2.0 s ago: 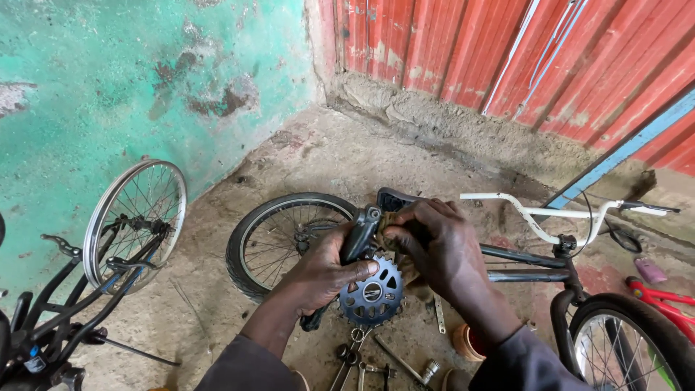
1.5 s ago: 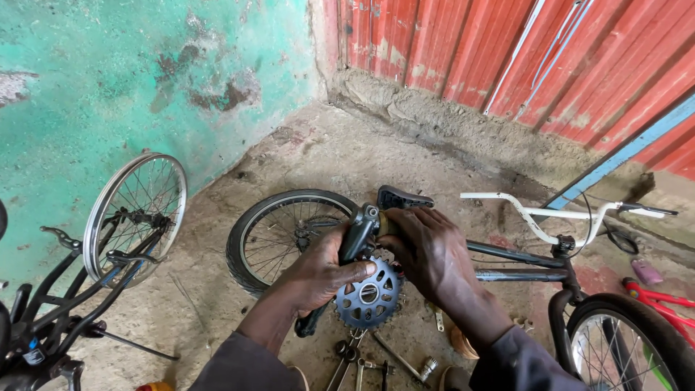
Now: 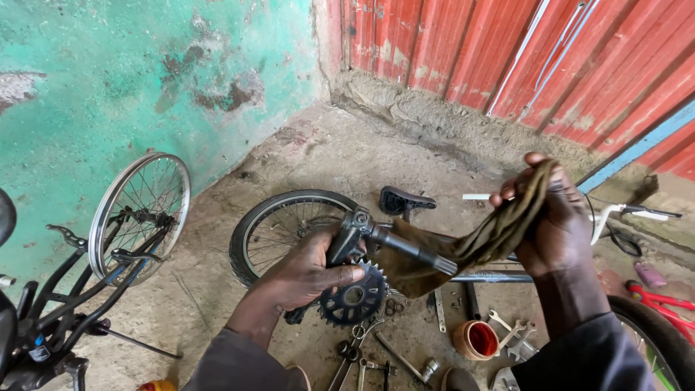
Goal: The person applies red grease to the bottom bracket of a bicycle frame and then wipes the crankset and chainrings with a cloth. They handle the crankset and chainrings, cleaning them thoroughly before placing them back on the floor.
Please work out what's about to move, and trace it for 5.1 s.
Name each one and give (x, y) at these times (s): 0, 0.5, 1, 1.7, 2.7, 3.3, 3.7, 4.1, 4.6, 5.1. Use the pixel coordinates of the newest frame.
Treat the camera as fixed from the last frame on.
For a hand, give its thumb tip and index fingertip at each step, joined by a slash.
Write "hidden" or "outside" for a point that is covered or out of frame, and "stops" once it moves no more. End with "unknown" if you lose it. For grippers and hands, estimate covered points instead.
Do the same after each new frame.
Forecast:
black crank arm with spindle: (349, 237) (373, 257) (386, 271) (371, 249) (359, 224) (364, 236) (368, 242) (373, 245) (368, 244) (364, 238)
metal chainring: (354, 294) (375, 330) (389, 347) (383, 328) (383, 278) (385, 288) (389, 300) (393, 305) (384, 303) (379, 296)
dirty brown cloth: (483, 237) (431, 230) (435, 247) (424, 237) (434, 243) (441, 226) (415, 288) (425, 294) (419, 290) (400, 282)
left hand: (360, 275)/(359, 251) (379, 302)/(385, 276) (396, 312)/(400, 293) (385, 296)/(393, 266) (380, 249)/(371, 237) (386, 258)/(379, 245) (391, 271)/(380, 259) (389, 280)/(384, 267) (386, 275)/(376, 260) (378, 270)/(370, 250)
right hand: (549, 167)/(527, 159) (403, 237)/(402, 228) (401, 249)/(393, 252) (427, 224)/(422, 213) (437, 208)/(436, 188) (384, 236)/(390, 236) (390, 248)/(392, 234) (394, 252)/(392, 236) (397, 233)/(395, 229) (393, 252)/(385, 246)

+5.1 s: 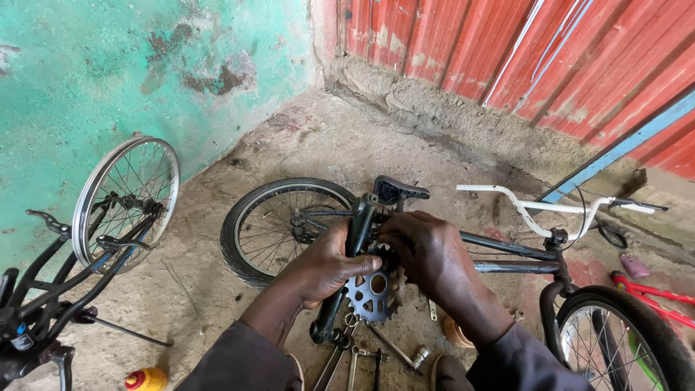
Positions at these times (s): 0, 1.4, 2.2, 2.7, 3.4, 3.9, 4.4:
black crank arm with spindle: (361, 226) (384, 224) (381, 224) (363, 223) (362, 218) (305, 197) (303, 193)
metal chainring: (376, 286) (399, 302) (395, 309) (381, 300) (364, 288) (339, 251) (343, 235)
dirty brown cloth: (397, 272) (465, 234) (404, 243) (438, 218) (460, 260) (446, 278) (404, 259)
left hand: (375, 259)/(366, 238) (399, 276)/(390, 268) (405, 279)/(387, 246) (392, 263)/(379, 245) (364, 263)/(358, 249) (323, 226)/(323, 227) (328, 219)/(322, 217)
right hand: (391, 241)/(382, 235) (475, 182)/(460, 187) (398, 216)/(402, 215) (477, 184)/(481, 181) (435, 208)/(447, 195) (438, 235)/(433, 229) (410, 228)/(411, 219)

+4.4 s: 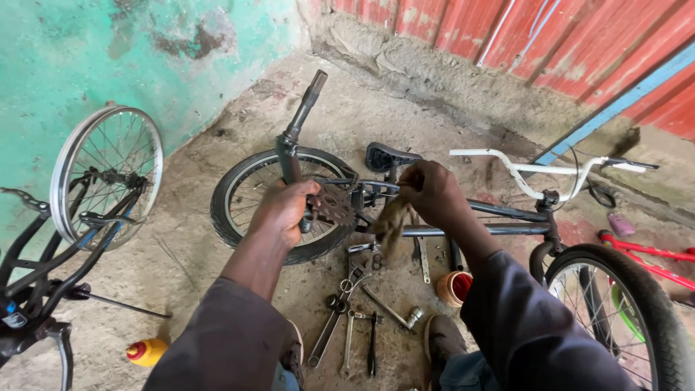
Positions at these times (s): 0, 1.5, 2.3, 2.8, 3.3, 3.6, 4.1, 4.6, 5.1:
black crank arm with spindle: (289, 161) (264, 156) (293, 161) (299, 166) (291, 164) (303, 169) (278, 164) (300, 172) (309, 179)
metal chainring: (331, 203) (371, 159) (350, 184) (349, 187) (370, 187) (365, 191) (381, 166) (402, 143) (376, 163)
dirty brown cloth: (391, 220) (318, 232) stops
left hand: (315, 187)/(309, 186) (289, 152)/(282, 152) (315, 163)/(311, 158) (325, 166)/(318, 158) (321, 162)/(313, 161) (338, 173)/(323, 172) (304, 156)/(298, 161) (319, 163)/(317, 177) (323, 162)/(330, 176)
right hand: (400, 193)/(401, 185) (387, 168)/(389, 168) (377, 186)/(368, 182) (355, 224)/(363, 149) (376, 189)/(362, 196) (367, 184)/(363, 208) (406, 162)/(373, 162) (445, 145)/(403, 121) (384, 196)/(381, 141)

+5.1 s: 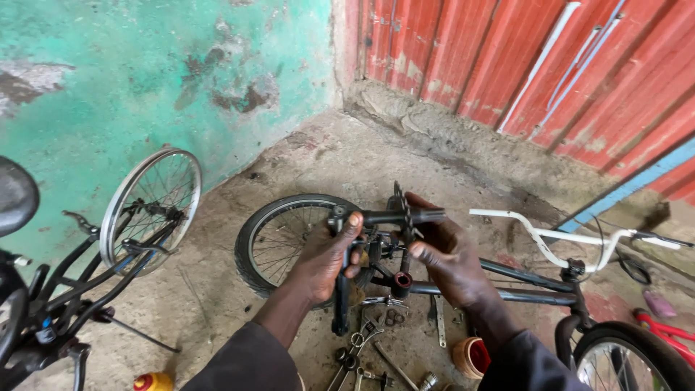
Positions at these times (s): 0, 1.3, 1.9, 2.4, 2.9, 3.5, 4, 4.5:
black crank arm with spindle: (341, 226) (355, 283) (352, 257) (357, 276) (356, 275) (351, 272) (353, 278) (363, 270)
metal chainring: (403, 217) (365, 236) (365, 222) (378, 233) (371, 228) (360, 228) (360, 233) (367, 228)
left hand: (355, 212)/(359, 225) (345, 201)/(381, 216) (343, 203)/(366, 230) (355, 206)/(382, 241) (353, 211)/(379, 241) (345, 212)/(381, 232) (346, 220)/(376, 237) (360, 219)/(385, 244)
right hand: (409, 248)/(408, 198) (356, 281)/(383, 201) (381, 257)/(386, 225) (406, 212)/(396, 211) (396, 223)/(391, 211) (382, 235)/(381, 230) (382, 243)/(385, 216) (385, 235)/(383, 210)

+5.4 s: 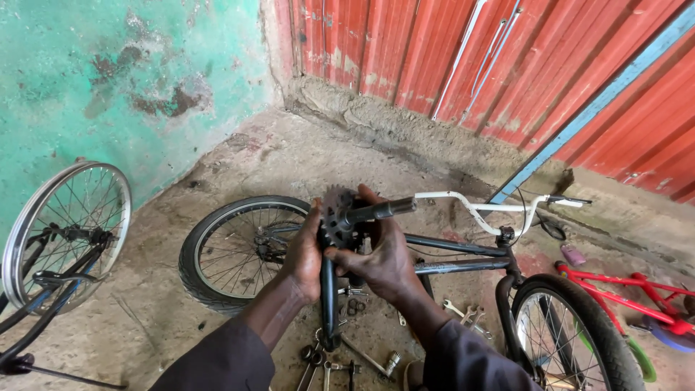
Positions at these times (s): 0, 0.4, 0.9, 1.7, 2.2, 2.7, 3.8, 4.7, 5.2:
black crank arm with spindle: (328, 266) (303, 223) (274, 219) (327, 230) (335, 237) (313, 230) (325, 238) (324, 271) (323, 272)
metal chainring: (339, 218) (428, 163) (451, 169) (414, 187) (421, 190) (398, 205) (364, 213) (340, 227) (334, 229)
left hand: (315, 200)/(343, 226) (284, 195)/(311, 219) (245, 203)/(273, 218) (317, 216)/(316, 231) (328, 223)/(325, 233) (297, 215)/(313, 222) (314, 208)/(334, 229) (327, 222)/(339, 241) (323, 219)/(347, 236)
right hand: (328, 254)/(365, 187) (440, 182)/(433, 156) (473, 171)/(448, 170) (403, 195)/(409, 196) (423, 186)/(402, 194) (377, 230)/(412, 182) (355, 255)/(380, 175) (340, 272)/(342, 191) (336, 275)/(340, 192)

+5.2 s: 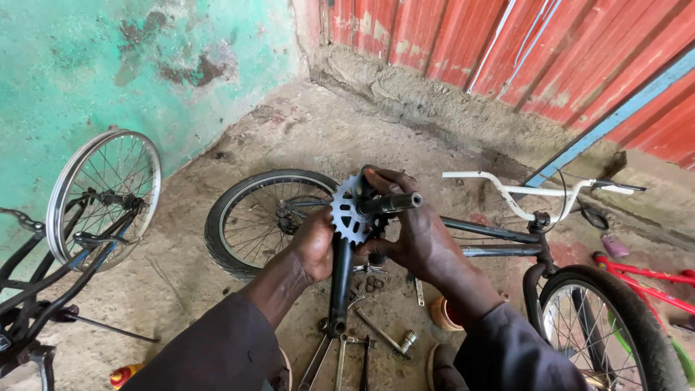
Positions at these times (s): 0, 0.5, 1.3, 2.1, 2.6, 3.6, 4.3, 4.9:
black crank arm with spindle: (343, 252) (341, 259) (343, 256) (347, 259) (346, 256) (352, 257) (353, 257) (358, 248)
left hand: (344, 197)/(369, 216) (345, 201)/(369, 217) (348, 205)/(372, 215) (346, 208)/(365, 218) (350, 199)/(368, 220) (353, 209)/(369, 214) (346, 200)/(369, 211) (352, 192)/(379, 206)
right hand: (357, 256)/(364, 169) (356, 265)/(366, 165) (355, 264)/(366, 164) (351, 271)/(358, 168) (350, 266)/(382, 164) (393, 207)/(392, 200) (390, 216)/(389, 202) (375, 228)/(373, 191)

